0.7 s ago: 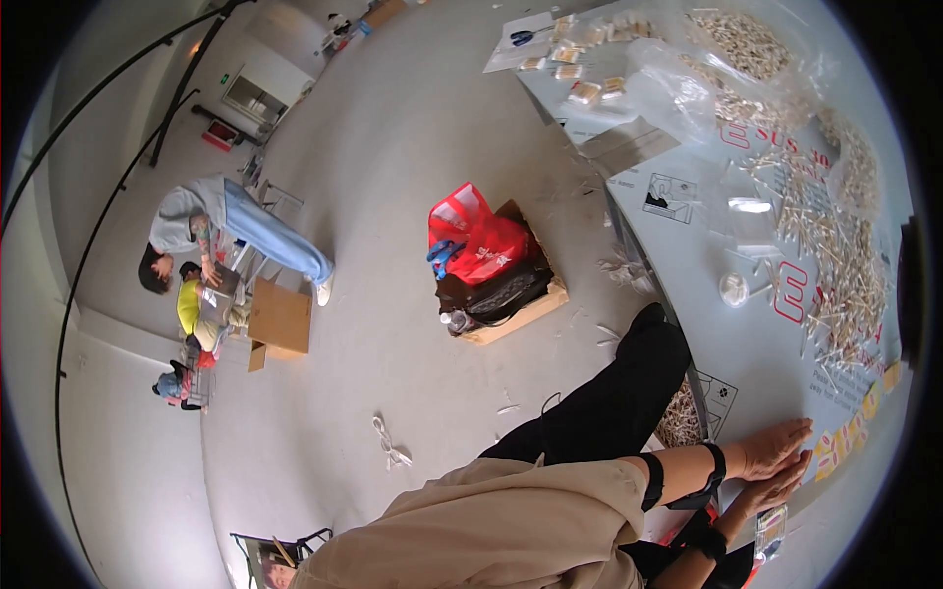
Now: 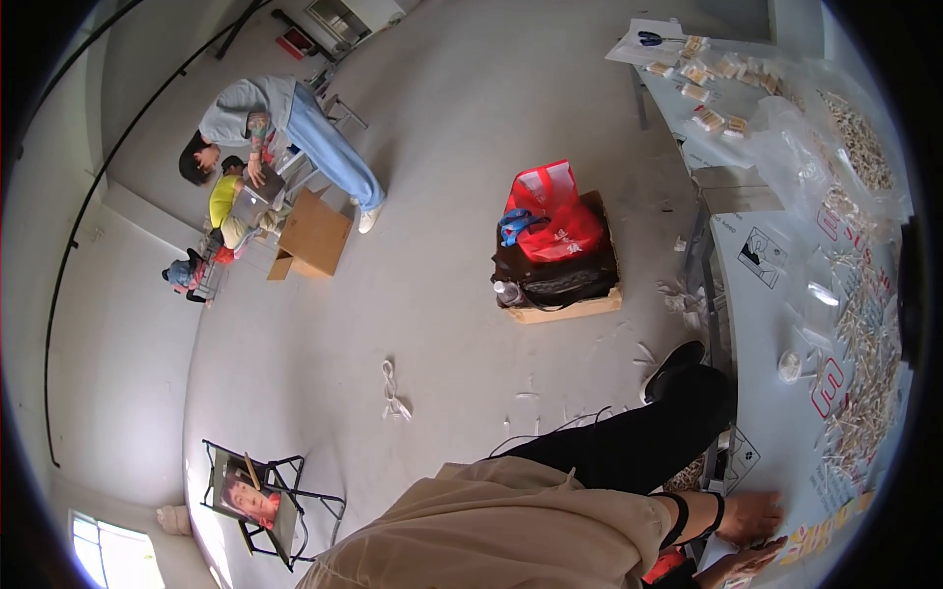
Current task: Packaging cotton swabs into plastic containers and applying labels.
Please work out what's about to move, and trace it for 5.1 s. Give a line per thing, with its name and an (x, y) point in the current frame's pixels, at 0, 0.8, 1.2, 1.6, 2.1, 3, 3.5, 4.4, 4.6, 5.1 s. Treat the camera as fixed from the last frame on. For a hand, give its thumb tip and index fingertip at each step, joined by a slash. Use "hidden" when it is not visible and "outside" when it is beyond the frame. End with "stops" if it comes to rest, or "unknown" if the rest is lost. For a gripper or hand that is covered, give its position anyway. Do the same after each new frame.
left hand: (751, 545)/(768, 531) (729, 538)/(766, 514) (714, 543)/(764, 515) (739, 533)/(779, 502) (764, 530)/(789, 503) unknown
right hand: (777, 538)/(786, 527) (761, 555)/(766, 538) (729, 577)/(742, 560) (750, 565)/(764, 549) (754, 568)/(768, 549) (712, 552)/(745, 547) (677, 579)/(703, 571) (662, 534)/(655, 531) (650, 546)/(648, 540) (655, 563)/(653, 562)

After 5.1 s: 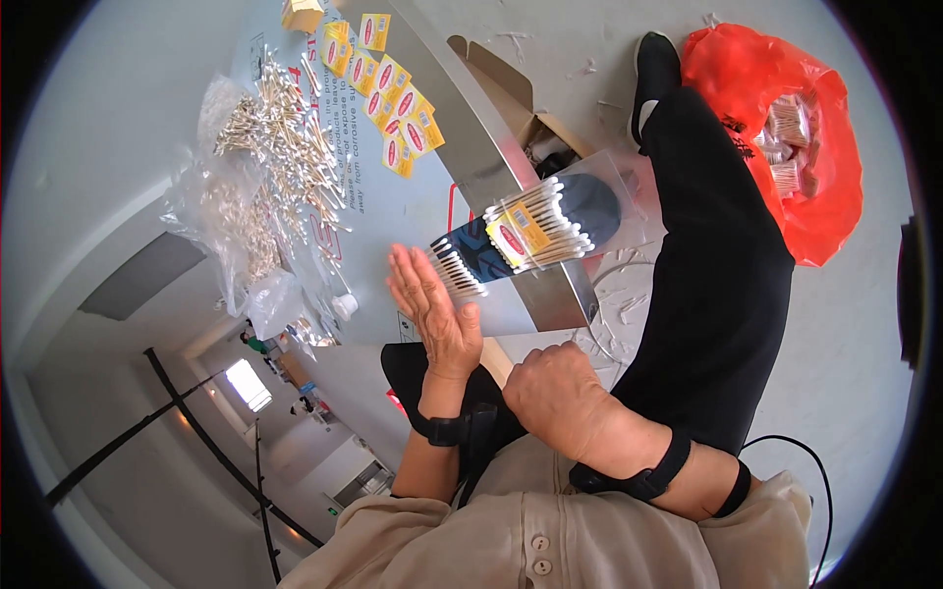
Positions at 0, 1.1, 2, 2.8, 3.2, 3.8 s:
row of cotton swabs: (454, 271) (458, 265) (447, 272) (447, 272) (453, 268) (474, 249)
left hand: (477, 302)/(410, 247) (445, 273)/(435, 258) (385, 297)/(375, 258) (391, 300)/(395, 268) (481, 280)/(423, 243) (512, 269)/(447, 222)
right hand: (535, 399)/(539, 397) (540, 373)/(543, 371) (499, 345)/(505, 338) (501, 280)/(465, 251) (532, 248)/(518, 191) (566, 245)/(571, 136)

